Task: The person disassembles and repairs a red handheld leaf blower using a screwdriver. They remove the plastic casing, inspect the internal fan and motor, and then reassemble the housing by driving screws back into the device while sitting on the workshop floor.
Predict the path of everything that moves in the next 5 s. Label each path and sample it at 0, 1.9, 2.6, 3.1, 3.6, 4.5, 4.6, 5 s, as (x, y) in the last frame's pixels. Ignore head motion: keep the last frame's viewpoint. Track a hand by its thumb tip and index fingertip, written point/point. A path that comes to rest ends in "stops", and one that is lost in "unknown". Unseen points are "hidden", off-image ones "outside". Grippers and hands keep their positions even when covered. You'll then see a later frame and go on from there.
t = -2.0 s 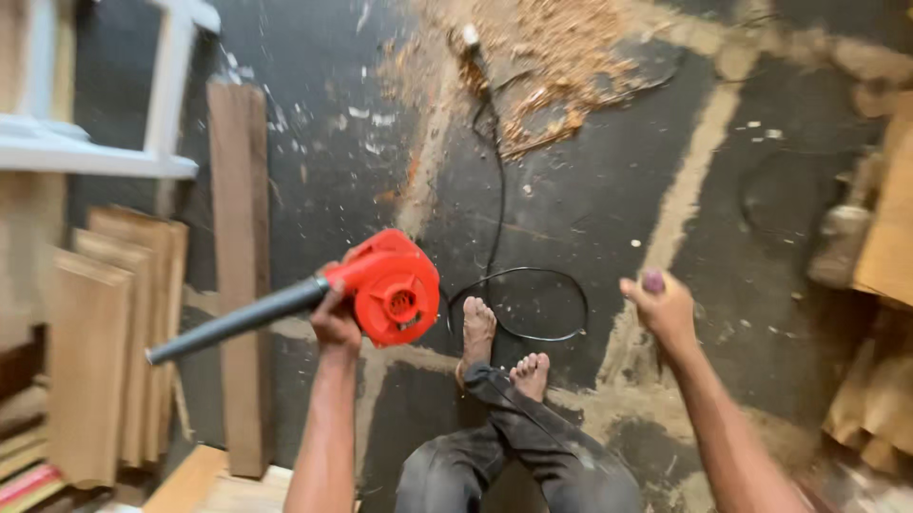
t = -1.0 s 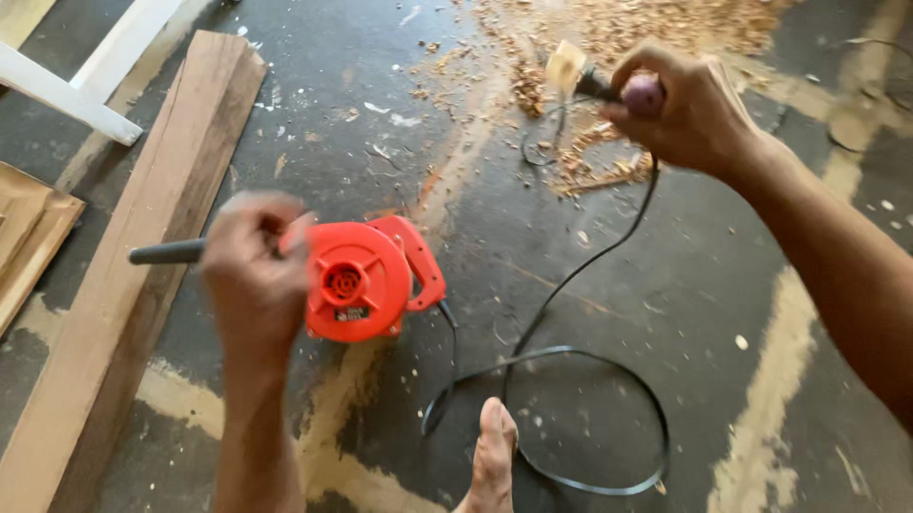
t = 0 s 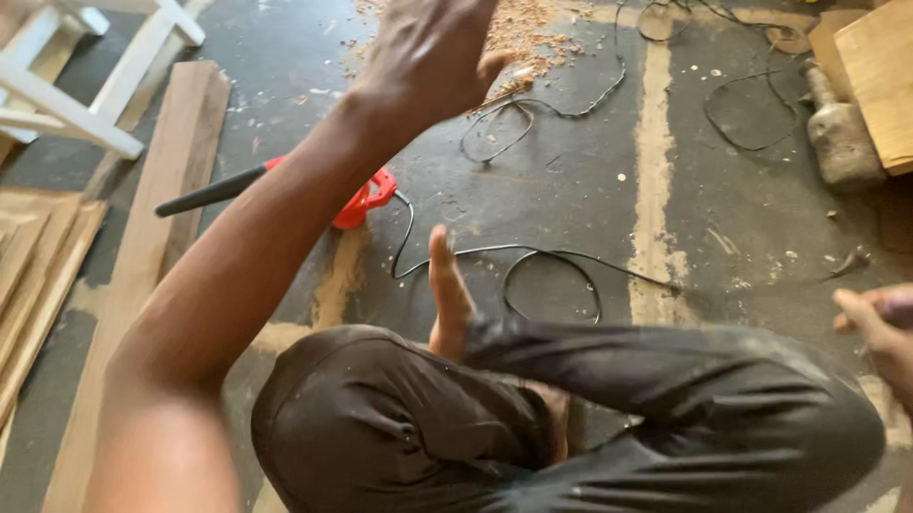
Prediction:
red handheld leaf blower: (357, 197) (317, 177) (360, 179) (372, 188) (373, 184) (380, 182) (379, 183) (384, 192)
purple and grey screwdriver: (890, 308) (547, 193) (370, 137) (375, 148) (383, 144) (372, 157) (381, 166) (372, 167)
left hand: (498, 62)/outside (320, 188)/(316, 108) (371, 213)/(370, 168) (380, 231)/(375, 173) (380, 228)/(377, 170) (384, 224)/(386, 169) (385, 225)/(386, 169) (391, 229)/(394, 175)
right hand: (844, 307)/(849, 330) (537, 193)/(550, 175) (355, 141)/(383, 114) (361, 155)/(386, 130) (366, 151)/(389, 127) (371, 164)/(382, 161) (382, 170)/(400, 170) (405, 196)/(410, 194)

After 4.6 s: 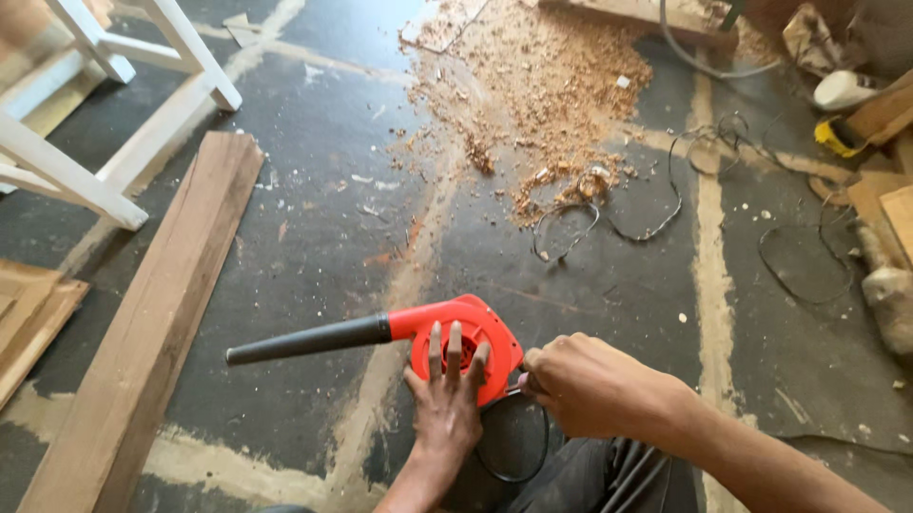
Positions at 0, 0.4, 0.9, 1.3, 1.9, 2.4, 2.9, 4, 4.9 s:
red handheld leaf blower: (454, 342) (456, 350) (458, 337) (454, 333) (453, 341) (445, 346) (461, 350) (455, 390) (459, 353)
purple and grey screwdriver: (525, 380) (513, 380) (499, 380) (487, 380) (534, 374) (538, 392) (536, 405) (536, 441) (545, 399)
left hand: (466, 402)/(482, 343) (471, 405)/(487, 348) (468, 394)/(489, 347) (483, 400)/(481, 351) (471, 405)/(489, 350) (518, 406)/(520, 381) (515, 410)/(516, 400) (524, 444)/(505, 432) (515, 413)/(505, 400)
right hand: (531, 390)/(550, 389) (554, 422)/(559, 418) (567, 407)/(568, 408) (516, 407)/(501, 376) (512, 379)/(537, 355) (529, 401)/(545, 366) (545, 428)/(529, 406) (547, 453)/(534, 415) (555, 410)/(555, 389)

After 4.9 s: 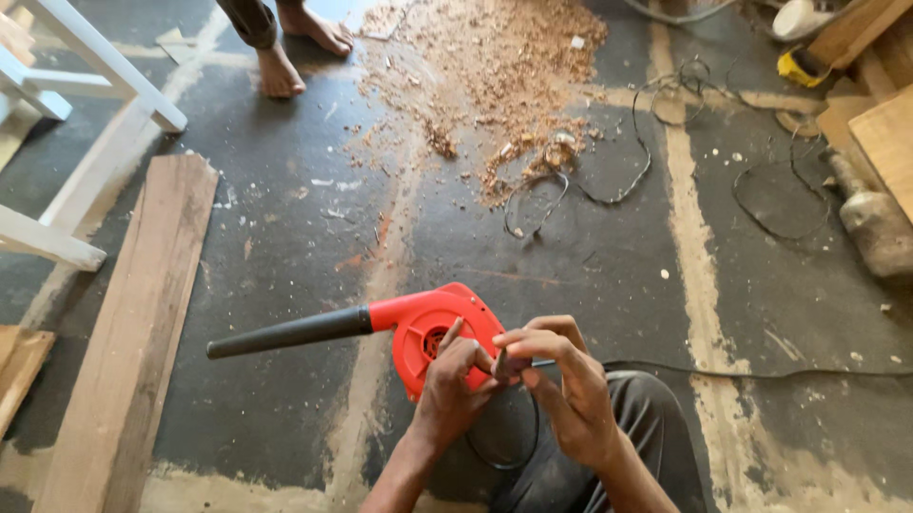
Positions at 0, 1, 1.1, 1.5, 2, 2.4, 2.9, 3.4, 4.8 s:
purple and grey screwdriver: (508, 363) (507, 365) (509, 376) (505, 357) (506, 375) (532, 391) (534, 378) (612, 309) (511, 273)
left hand: (501, 379)/(487, 368) (503, 390)/(503, 379) (505, 393)/(496, 381) (509, 380)/(483, 371) (482, 408)/(497, 376) (489, 415)/(490, 390) (491, 413)/(488, 391) (497, 390)/(492, 377) (385, 386)/(368, 379)
right hand: (520, 373)/(515, 352) (528, 372)/(533, 354) (534, 382)/(536, 354) (494, 388)/(520, 329) (501, 411)/(511, 335) (511, 409)/(513, 362) (527, 398)/(534, 349) (616, 317)/(631, 285) (505, 283)/(524, 250)

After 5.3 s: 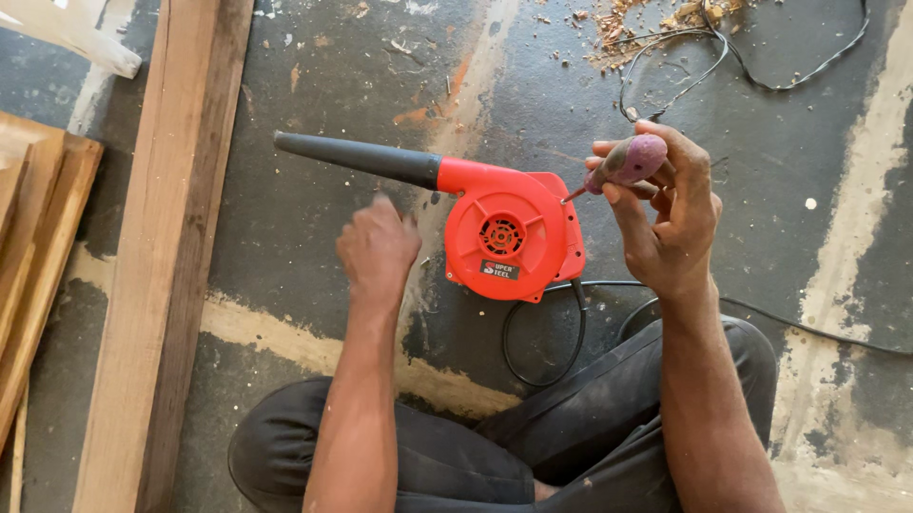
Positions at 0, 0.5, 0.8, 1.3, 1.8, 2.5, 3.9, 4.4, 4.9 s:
purple and grey screwdriver: (622, 165) (619, 169) (611, 173) (609, 169) (604, 170) (623, 143) (615, 147) (622, 154) (589, 144)
left hand: (413, 215)/(389, 219) (577, 215)/(582, 194) (575, 199)/(579, 183) (570, 199)/(572, 187) (578, 198)/(579, 165) (578, 192)/(563, 185) (543, 203)/(545, 191) (571, 189)/(565, 178) (563, 184)/(553, 176)
right hand: (606, 178)/(646, 132) (605, 186)/(641, 131) (599, 189)/(637, 137) (581, 192)/(643, 126) (588, 178)/(594, 128) (592, 129)/(642, 116) (645, 166)/(594, 122) (639, 141)/(620, 128) (583, 145)/(593, 108)

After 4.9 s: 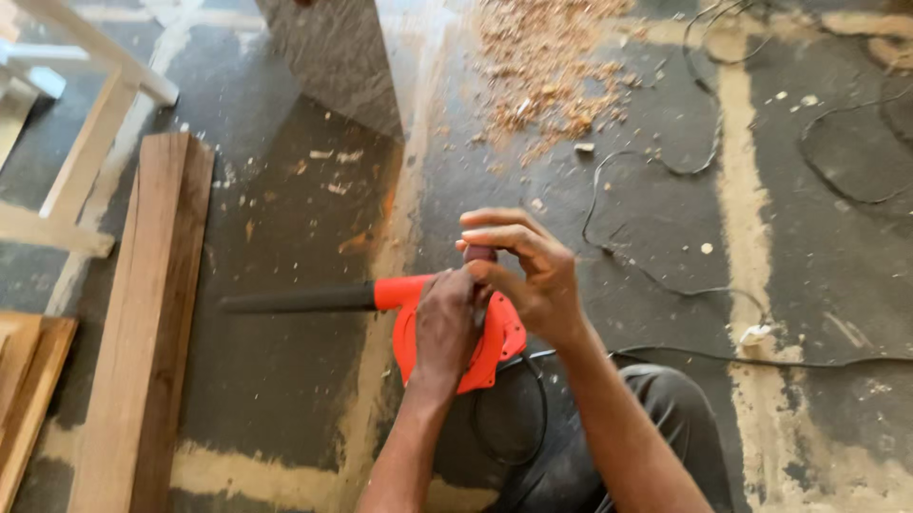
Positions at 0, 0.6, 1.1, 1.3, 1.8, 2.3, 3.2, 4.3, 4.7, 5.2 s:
red handheld leaf blower: (448, 325) (448, 326) (451, 327) (449, 326) (448, 329) (449, 330) (451, 332) (446, 334) (448, 333) (430, 317)
purple and grey screwdriver: (479, 258) (485, 252) (491, 267) (496, 260) (487, 262) (497, 267) (486, 274) (509, 263) (555, 241) (507, 259)
left hand: (490, 283)/(482, 277) (491, 290)/(488, 278) (500, 293)/(486, 284) (503, 294)/(487, 283) (494, 288)/(478, 286) (498, 294)/(487, 278) (504, 290)/(482, 283) (500, 303)/(488, 292) (496, 294)/(490, 290) (354, 356)/(357, 348)
right hand: (474, 259)/(475, 231) (482, 266)/(478, 247) (485, 275)/(482, 250) (489, 261)/(491, 241) (477, 278)/(481, 248) (499, 264)/(505, 246) (483, 280)/(472, 226) (496, 283)/(500, 231) (560, 246)/(573, 207) (510, 249)/(526, 208)

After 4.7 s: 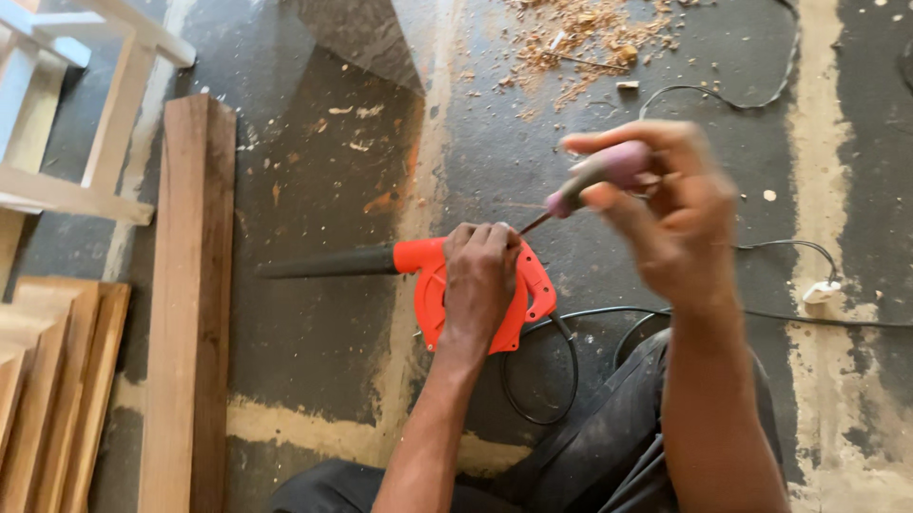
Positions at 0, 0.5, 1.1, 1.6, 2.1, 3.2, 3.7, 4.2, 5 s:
red handheld leaf blower: (471, 288) (451, 271) (451, 271) (438, 269) (447, 250) (450, 241) (417, 262) (447, 249) (461, 247)
purple and grey screwdriver: (588, 181) (529, 205) (351, 335) (354, 340) (374, 323) (365, 313) (369, 337) (399, 338) (380, 372)
left hand: (520, 245)/(514, 241) (376, 313)/(379, 305) (404, 334)/(396, 309) (399, 334)/(397, 314) (407, 326)/(402, 310) (408, 322)/(395, 298) (400, 330)/(374, 300) (383, 270)/(382, 232) (390, 272)/(390, 238)
right hand: (594, 187)/(611, 137) (532, 193)/(552, 142) (358, 335)/(324, 307) (361, 342)/(326, 318) (378, 341)/(346, 308) (335, 360)/(323, 333) (362, 334)/(350, 313) (405, 332)/(395, 317) (365, 386)/(406, 380)

